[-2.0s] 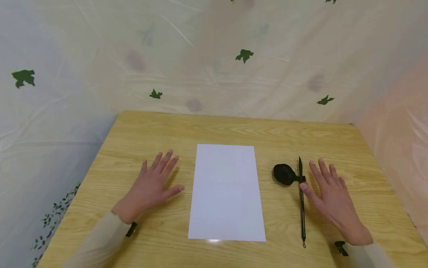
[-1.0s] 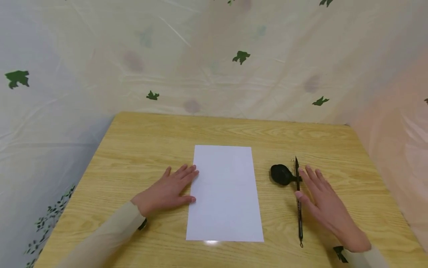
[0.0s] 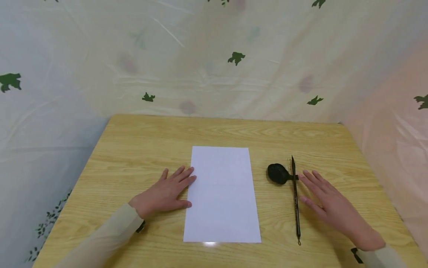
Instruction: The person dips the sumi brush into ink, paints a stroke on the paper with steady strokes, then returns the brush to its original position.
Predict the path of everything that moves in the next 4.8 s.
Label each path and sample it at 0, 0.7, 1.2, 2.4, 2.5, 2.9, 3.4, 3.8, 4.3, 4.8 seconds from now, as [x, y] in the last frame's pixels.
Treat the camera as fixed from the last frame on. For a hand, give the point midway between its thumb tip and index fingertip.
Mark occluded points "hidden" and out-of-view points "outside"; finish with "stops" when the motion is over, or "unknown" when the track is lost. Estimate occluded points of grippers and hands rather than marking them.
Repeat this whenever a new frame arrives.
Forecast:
dark sumi brush: [296, 199] [296, 199] [296, 199] [291, 198] [291, 198] [290, 197] [295, 189] [299, 182] [314, 170] [325, 159]
right hand: [301, 187] [298, 194] [296, 197] [292, 197] [292, 198] [292, 195] [299, 188] [301, 180] [309, 168] [315, 158]

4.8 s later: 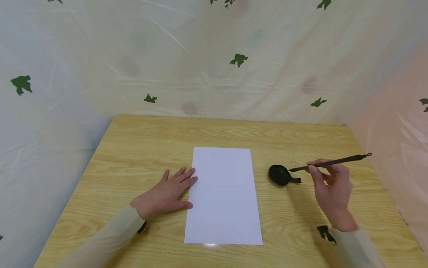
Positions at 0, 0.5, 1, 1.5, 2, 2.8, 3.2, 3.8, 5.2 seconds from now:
dark sumi brush: [328, 163] [320, 159] [316, 158] [314, 159] [314, 160] [318, 159] [321, 161] [323, 155] [326, 157]
right hand: [318, 162] [311, 159] [308, 159] [308, 160] [309, 160] [311, 159] [314, 160] [316, 157] [319, 157]

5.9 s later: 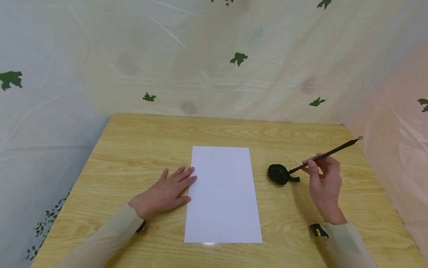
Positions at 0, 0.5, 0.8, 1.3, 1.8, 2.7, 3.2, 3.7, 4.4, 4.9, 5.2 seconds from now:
dark sumi brush: [321, 157] [317, 158] [317, 159] [316, 159] [315, 159] [317, 158] [306, 158] [289, 157] [258, 159] [239, 161] [227, 161]
right hand: [315, 157] [311, 159] [311, 160] [310, 159] [310, 160] [303, 160] [289, 161] [272, 161] [245, 163] [229, 166] [219, 169]

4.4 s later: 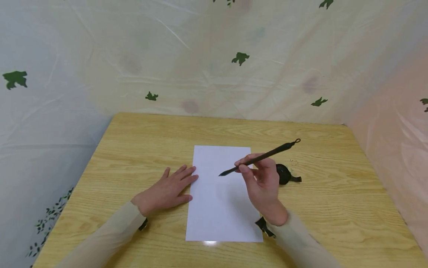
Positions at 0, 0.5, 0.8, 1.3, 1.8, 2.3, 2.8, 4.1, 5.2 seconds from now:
dark sumi brush: [258, 159] [240, 161] [228, 161] [216, 162] [213, 162] [212, 162] [211, 162] [213, 163] [216, 164]
right hand: [245, 163] [230, 165] [220, 168] [210, 169] [208, 168] [208, 168] [208, 168] [210, 169] [213, 170]

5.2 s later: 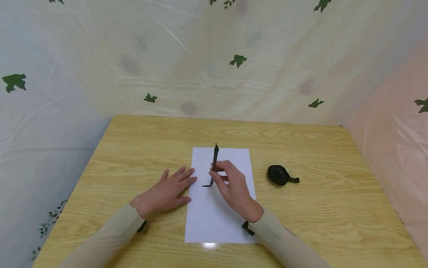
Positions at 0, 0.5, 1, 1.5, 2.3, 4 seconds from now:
dark sumi brush: [214, 165] [217, 165] [220, 165] [222, 164] [226, 164] [232, 165]
right hand: [211, 171] [214, 171] [216, 171] [219, 170] [222, 171] [227, 171]

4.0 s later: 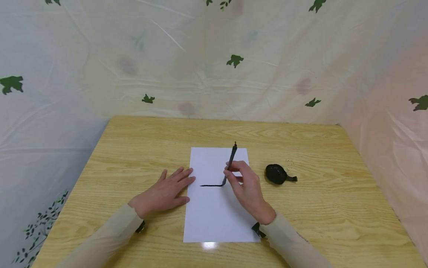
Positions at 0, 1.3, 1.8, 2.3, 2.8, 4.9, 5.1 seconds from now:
dark sumi brush: [229, 164] [235, 164] [236, 164] [238, 163] [240, 163] [248, 164] [249, 164]
right hand: [225, 170] [231, 170] [232, 170] [233, 169] [235, 170] [243, 169] [244, 170]

